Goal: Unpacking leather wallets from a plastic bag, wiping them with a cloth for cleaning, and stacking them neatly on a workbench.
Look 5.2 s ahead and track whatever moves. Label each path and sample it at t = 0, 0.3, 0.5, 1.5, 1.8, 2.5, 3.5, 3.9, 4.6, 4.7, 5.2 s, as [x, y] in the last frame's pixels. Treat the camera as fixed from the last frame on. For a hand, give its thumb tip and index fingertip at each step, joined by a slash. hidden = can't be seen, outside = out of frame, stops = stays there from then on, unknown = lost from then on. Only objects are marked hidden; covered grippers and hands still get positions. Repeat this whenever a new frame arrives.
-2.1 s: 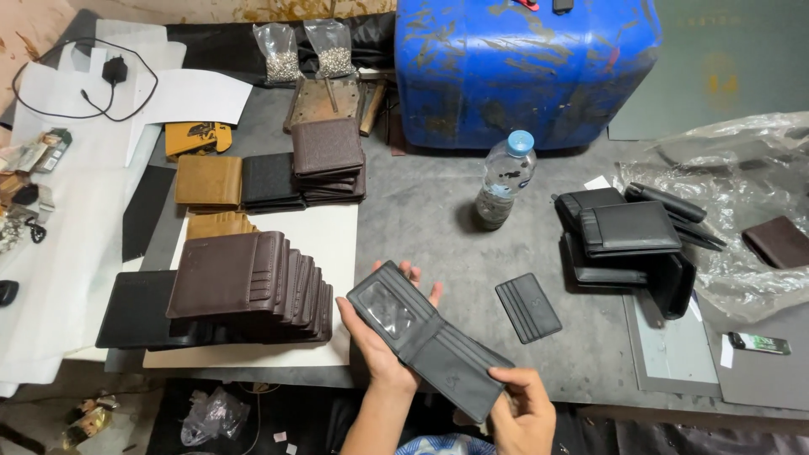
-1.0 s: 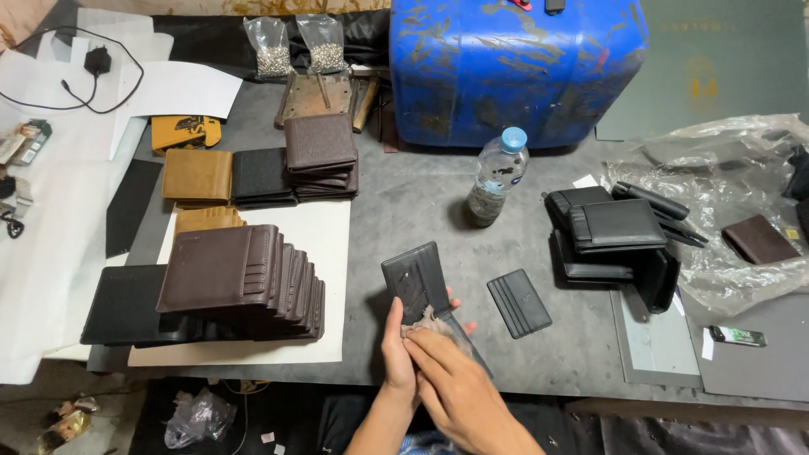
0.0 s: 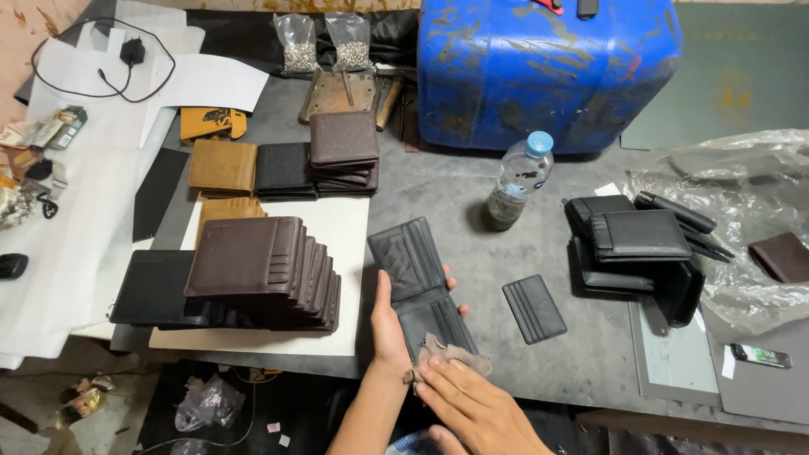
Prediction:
black leather bifold wallet: [421, 291] [431, 300] [412, 301] [462, 342] [459, 359] [451, 364] [439, 353] [438, 341] [465, 357] stops
small beige wiping cloth: [449, 355] [467, 313] [456, 350] [482, 317] [504, 292] [467, 317] [473, 295] [467, 324] [492, 293] [503, 291] [510, 295]
left hand: [385, 272]/[448, 272] [398, 281]/[461, 286] [376, 278]/[433, 274] [435, 299]/[484, 311] [443, 307]/[499, 347] [444, 312]/[485, 319] [420, 311]/[465, 330] [413, 308]/[415, 299] [467, 318]/[472, 300] [472, 319]/[477, 299] [467, 315]/[479, 303]
right hand: [428, 420]/[419, 379] [441, 376]/[444, 334] [442, 400]/[437, 371] [481, 337]/[482, 312] [511, 306]/[508, 283] [463, 338]/[460, 327] [473, 321]/[472, 308] [494, 344]/[485, 332] [511, 326]/[509, 297] [522, 319]/[517, 290] [528, 313]/[518, 293]

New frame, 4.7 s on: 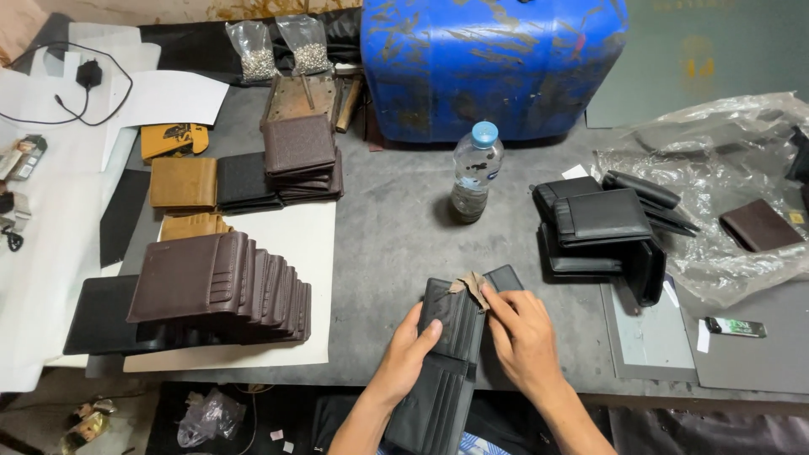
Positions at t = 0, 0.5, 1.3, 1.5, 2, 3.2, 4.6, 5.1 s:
black leather bifold wallet: [442, 361] [449, 358] [406, 309] [399, 310] [391, 341] [419, 341] [379, 338] [376, 347]
black card holder insert: [504, 279] [504, 279] [504, 279] [504, 279] [504, 279] [504, 279] [504, 279] [504, 304]
small beige wiping cloth: [471, 288] [478, 292] [447, 380] [451, 402] [423, 307] hidden [431, 355] [491, 344]
left hand: [440, 320]/[447, 299] [436, 316]/[451, 301] [390, 275]/[397, 259] [382, 278]/[387, 259] [396, 295]/[405, 279] [448, 324]/[434, 278] [389, 302]/[442, 293] [374, 307]/[432, 290]
right hand: [493, 315]/[485, 286] [498, 309]/[486, 289] [459, 383]/[439, 379] [476, 385]/[454, 398] [452, 330]/[436, 302] [441, 346]/[433, 344] [431, 347]/[440, 363] [541, 329]/[533, 326]

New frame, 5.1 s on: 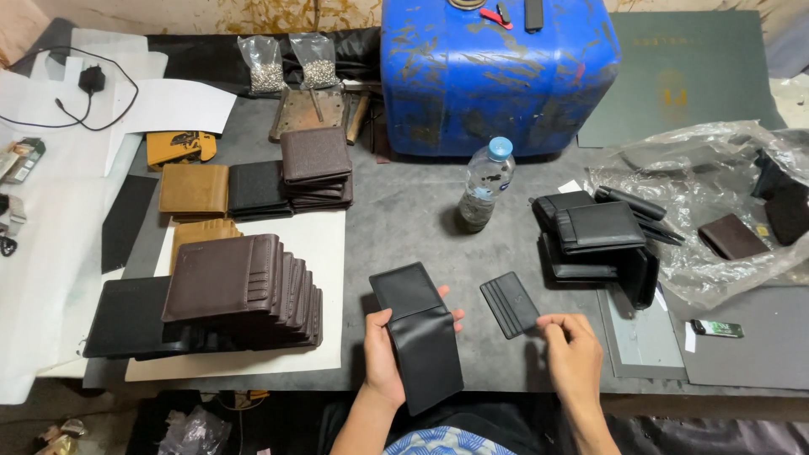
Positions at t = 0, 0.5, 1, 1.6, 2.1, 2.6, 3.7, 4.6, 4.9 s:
black leather bifold wallet: [418, 334] [421, 302] [398, 274] [398, 274] [398, 274] [398, 274] [398, 274] [399, 273] [419, 289]
black card holder insert: [511, 305] [521, 308] [477, 317] [447, 321] [422, 304] [458, 325] [432, 332] [441, 309] [460, 336]
small beige wiping cloth: [502, 341] [548, 332] [504, 370] [473, 357] [467, 336] hidden hidden [536, 327] [536, 327]
left hand: [392, 307]/[444, 291] [393, 280]/[392, 278] [415, 305]/[421, 279] [420, 308]/[457, 285] [382, 287]/[429, 266] [442, 302]/[424, 276] [409, 298]/[436, 293] [385, 287]/[370, 279] [383, 278]/[420, 283]
right hand: [546, 328]/[537, 325] [524, 321]/[534, 325] [483, 351]/[488, 352] [414, 418]/[431, 333] [418, 384]/[418, 340] [459, 347]/[468, 318] [524, 319]/[525, 307] [458, 319]/[452, 318] [482, 335]/[491, 343]

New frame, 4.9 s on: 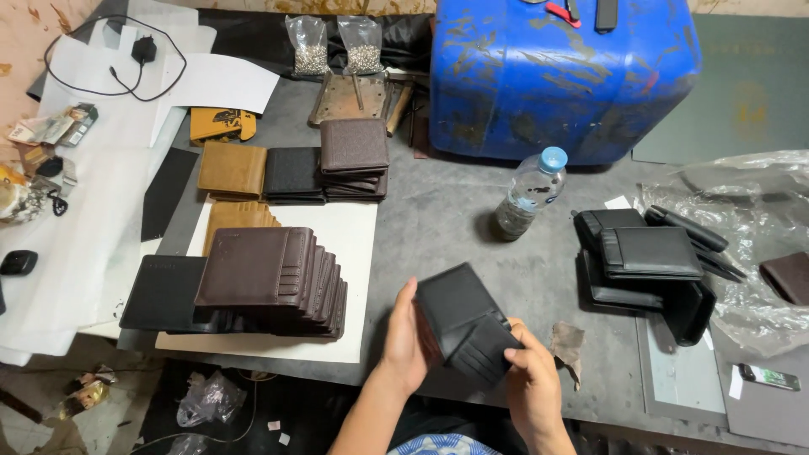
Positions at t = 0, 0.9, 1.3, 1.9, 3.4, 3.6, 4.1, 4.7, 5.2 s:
black leather bifold wallet: [455, 306] [442, 334] [459, 349] [442, 348] [463, 343] [457, 341] [448, 346] [425, 341] [419, 339]
black card holder insert: [485, 350] [477, 364] [489, 369] [468, 367] hidden hidden hidden hidden hidden
small beige wiping cloth: [568, 346] [568, 346] [568, 346] [568, 346] [569, 339] [556, 348] [498, 293] [481, 305] [471, 329]
left hand: [411, 281]/[448, 289] [399, 299]/[446, 287] [419, 324]/[459, 303] [401, 308]/[453, 299] [424, 307]/[460, 283] [429, 316]/[453, 283] [425, 324]/[464, 301] [394, 314]/[426, 283] [372, 308]/[410, 279]
right hand: [508, 352]/[516, 361] [490, 358]/[487, 359] [505, 363]/[512, 356] [484, 378]/[497, 326] [576, 352]/[574, 344] [567, 350]/[561, 341] [445, 364]/[463, 311] [435, 382]/[447, 332] [520, 358]/[526, 339]

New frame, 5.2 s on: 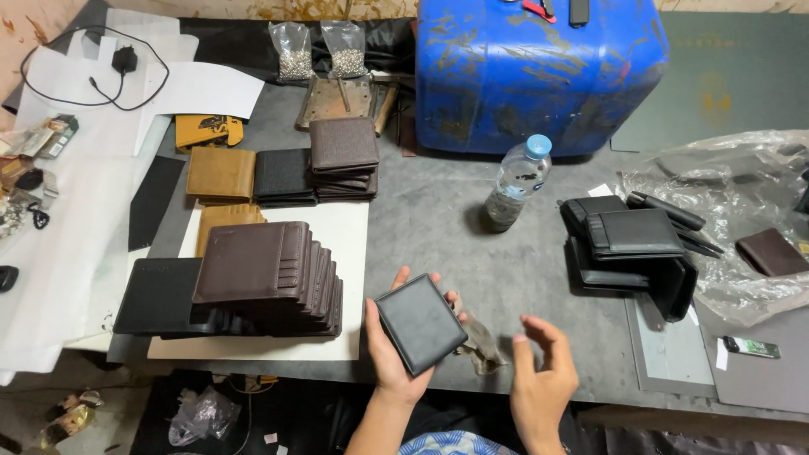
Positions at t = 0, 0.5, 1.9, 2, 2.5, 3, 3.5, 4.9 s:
black leather bifold wallet: [420, 324] [456, 312] [112, 342] [110, 358] [145, 325] [149, 288] [155, 275] [155, 275]
left hand: [371, 298]/[407, 269] [414, 322]/[418, 287] [71, 396]/[49, 352] [47, 393]/[46, 337] [29, 377]/[56, 334] [90, 309]/[98, 284] [112, 295]/[104, 283] [449, 336]/[459, 337]
right hand: [518, 339]/[522, 321] [484, 333]/[479, 322] [196, 403]/[187, 362] [194, 387]/[191, 348] [156, 366]/[167, 353] [210, 394]/[206, 378] [328, 397]/[323, 389] [663, 288]/[684, 274]

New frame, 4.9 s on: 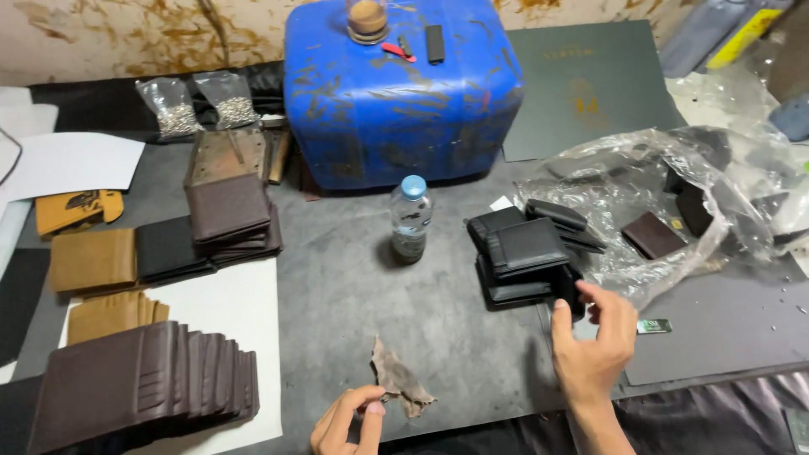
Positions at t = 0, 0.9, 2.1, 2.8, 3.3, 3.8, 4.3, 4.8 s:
small beige wiping cloth: [398, 378] [398, 378] [305, 393] [338, 369] [380, 339] [395, 319] [337, 360] [336, 352]
black leather bifold wallet: [568, 289] [494, 342] [345, 356] [360, 389] [366, 387] [371, 381] [338, 405] [319, 405]
left hand: [372, 395]/[384, 392] [420, 360]/[450, 342] [307, 370]/[335, 332] [323, 374]/[364, 335] [327, 374]/[361, 331] [326, 369]/[369, 331] [294, 386]/[334, 344] [270, 393]/[321, 351]
right hand: [562, 302]/[575, 286] [508, 368]/[523, 348] outside/[319, 391] [361, 418]/[353, 350] [389, 410]/[393, 338] [387, 388]/[394, 322] [338, 423]/[345, 345] [338, 389]/[345, 345]

